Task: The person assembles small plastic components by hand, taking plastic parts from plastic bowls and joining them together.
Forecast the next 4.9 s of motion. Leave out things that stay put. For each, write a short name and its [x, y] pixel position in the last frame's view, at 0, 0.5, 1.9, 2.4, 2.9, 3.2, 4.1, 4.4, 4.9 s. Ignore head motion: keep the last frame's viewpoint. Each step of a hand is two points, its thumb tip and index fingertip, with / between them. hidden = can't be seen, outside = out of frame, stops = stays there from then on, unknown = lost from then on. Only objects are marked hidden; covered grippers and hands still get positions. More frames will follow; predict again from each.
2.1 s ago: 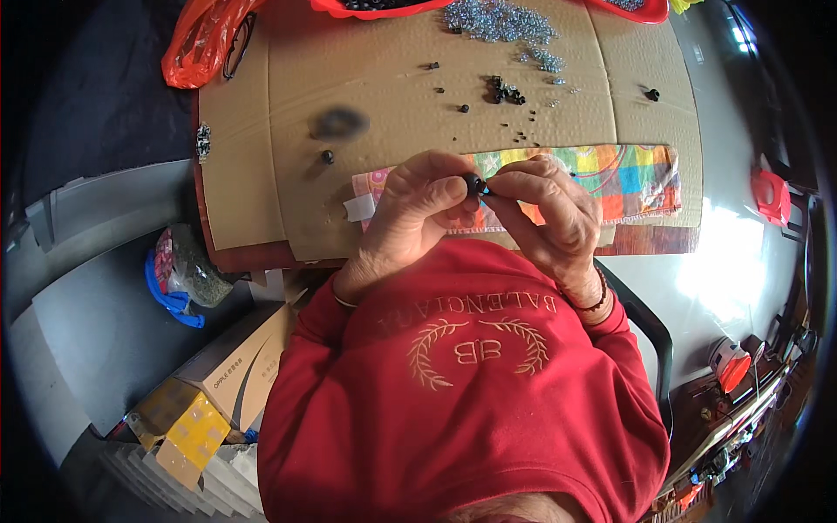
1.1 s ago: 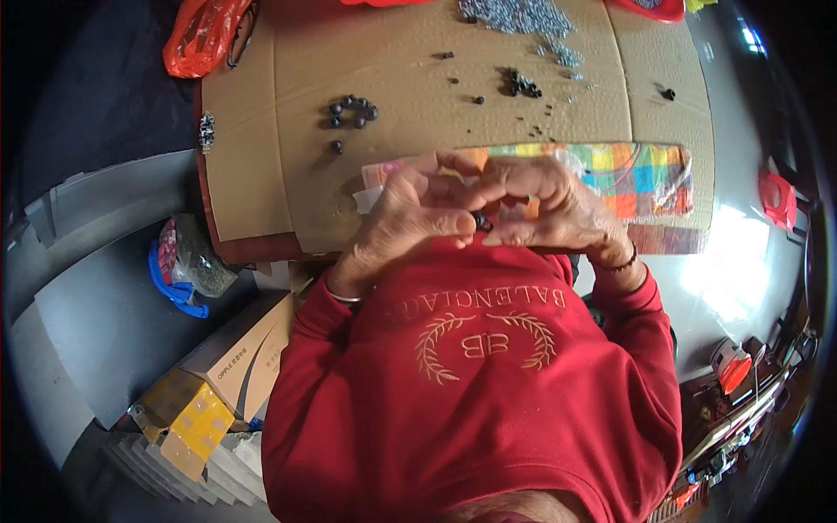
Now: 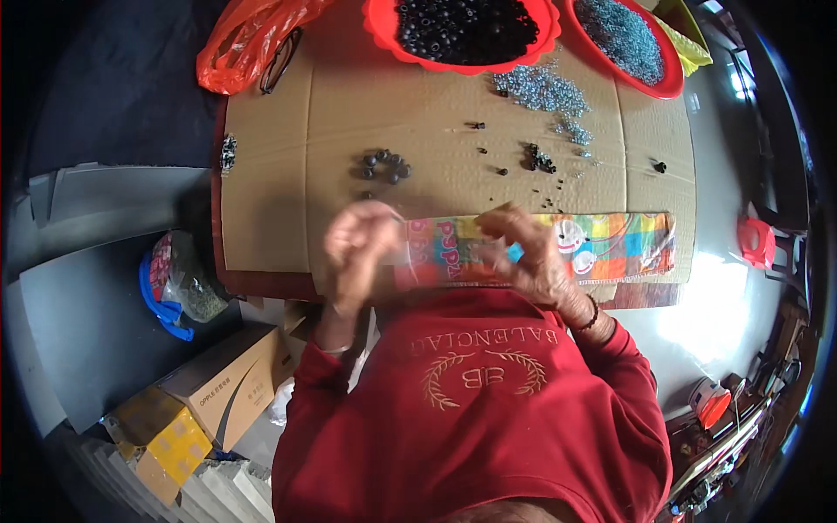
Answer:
left hand: [385, 224]/[384, 209] [375, 180]/[365, 166] [519, 152]/[520, 136] [540, 150]/[545, 140] [521, 194]/[525, 184] [503, 217]/[508, 208] [520, 167]/[521, 153] [536, 145]/[539, 134] [487, 126]/[487, 114]
right hand: [480, 252]/[481, 224] [602, 177]/[602, 164] [607, 183]/[609, 172] [612, 187]/[614, 178] [587, 160]/[583, 147] [573, 158]/[569, 149] [617, 189]/[620, 183] [611, 185]/[615, 177] [608, 181]/[611, 175]

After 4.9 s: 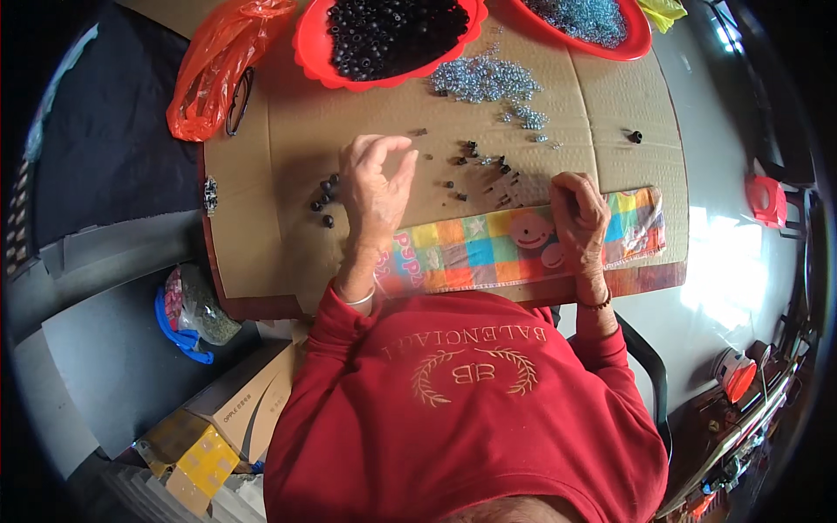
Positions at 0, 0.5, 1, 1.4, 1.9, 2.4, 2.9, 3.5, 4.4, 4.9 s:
handful of black plastic parts: hidden hidden hidden hidden [396, 25] outside [420, 110] [459, 171] stops
left hand: [411, 158]/[406, 147] [436, 185]/[436, 167] [316, 30]/outside outside [399, 30]/outside outside [434, 108]/[424, 93] [463, 186]/[463, 167] [444, 174]/[412, 147] [513, 90]/[515, 67]
right hand: [557, 190]/[558, 185] [553, 211]/[553, 204] [556, 204]/[557, 199] [540, 190]/[539, 179] [555, 174]/[554, 166] [568, 174]/[568, 165] [563, 189]/[564, 182] [561, 206]/[561, 200] [568, 201]/[570, 194] [589, 193]/[592, 184]

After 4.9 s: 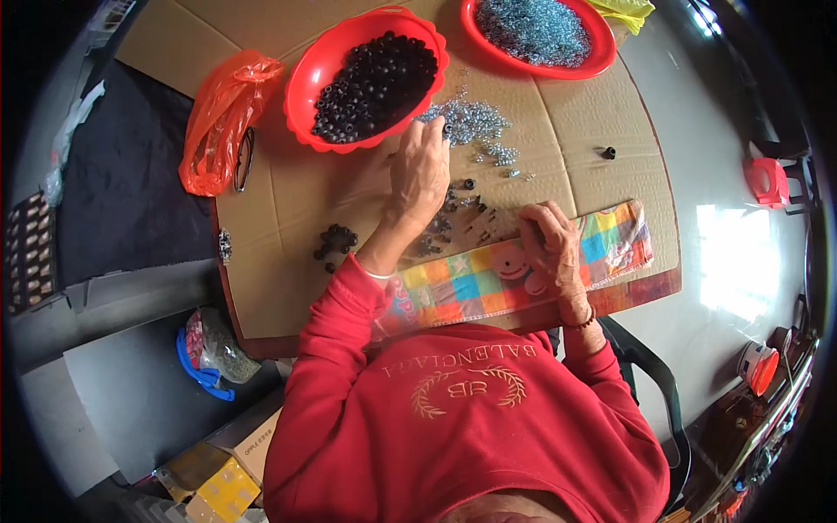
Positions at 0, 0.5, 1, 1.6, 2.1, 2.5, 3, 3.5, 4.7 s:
black plastic socket piece: [445, 132] [445, 133] [432, 178] [411, 225] [458, 255] [492, 241] [536, 221] [602, 169] [598, 174]
small black plastic pin: hidden hidden hidden hidden hidden hidden hidden [387, 174] [418, 302]
left hand: [445, 143]/[443, 122] [455, 134]/[450, 125] [407, 191]/[416, 173] [357, 263]/[366, 242] [417, 274]/[422, 263] [430, 279]/[434, 268] [401, 222]/[386, 212] [383, 184]/[378, 176] [412, 300]/[409, 284]
right hand: [526, 221]/[524, 214] [532, 217]/[532, 211] [519, 224]/[517, 219] [498, 239]/[496, 233] [488, 248]/[482, 237] [447, 294]/[435, 277] [514, 235]/[511, 225] [586, 175]/[589, 164] [424, 312]/[419, 305]

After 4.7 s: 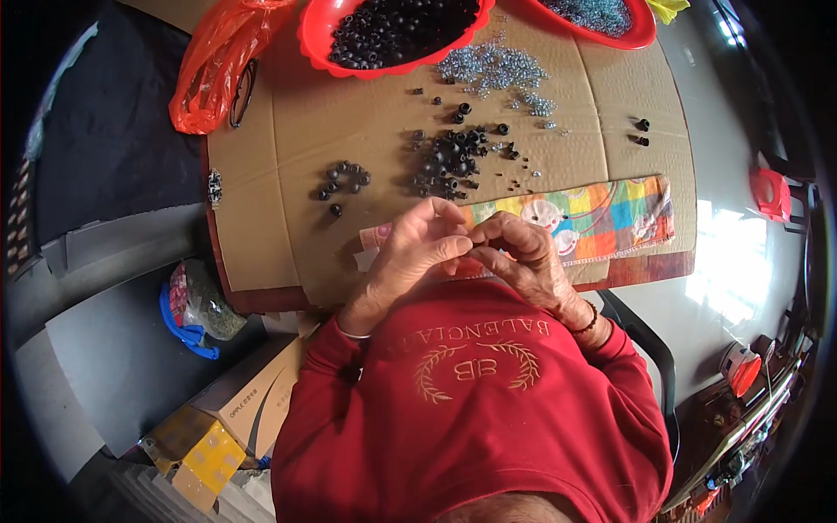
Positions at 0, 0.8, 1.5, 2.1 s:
small black plastic pin: [472, 243] [524, 179] [536, 175] [576, 169]
left hand: [465, 239]/[458, 220] [424, 193]/[397, 160] [418, 138]/[411, 123] [437, 122]/[431, 115]
right hand: [478, 256]/[474, 246] [531, 190]/[531, 179] [542, 187]/[543, 174] [579, 178]/[579, 168]

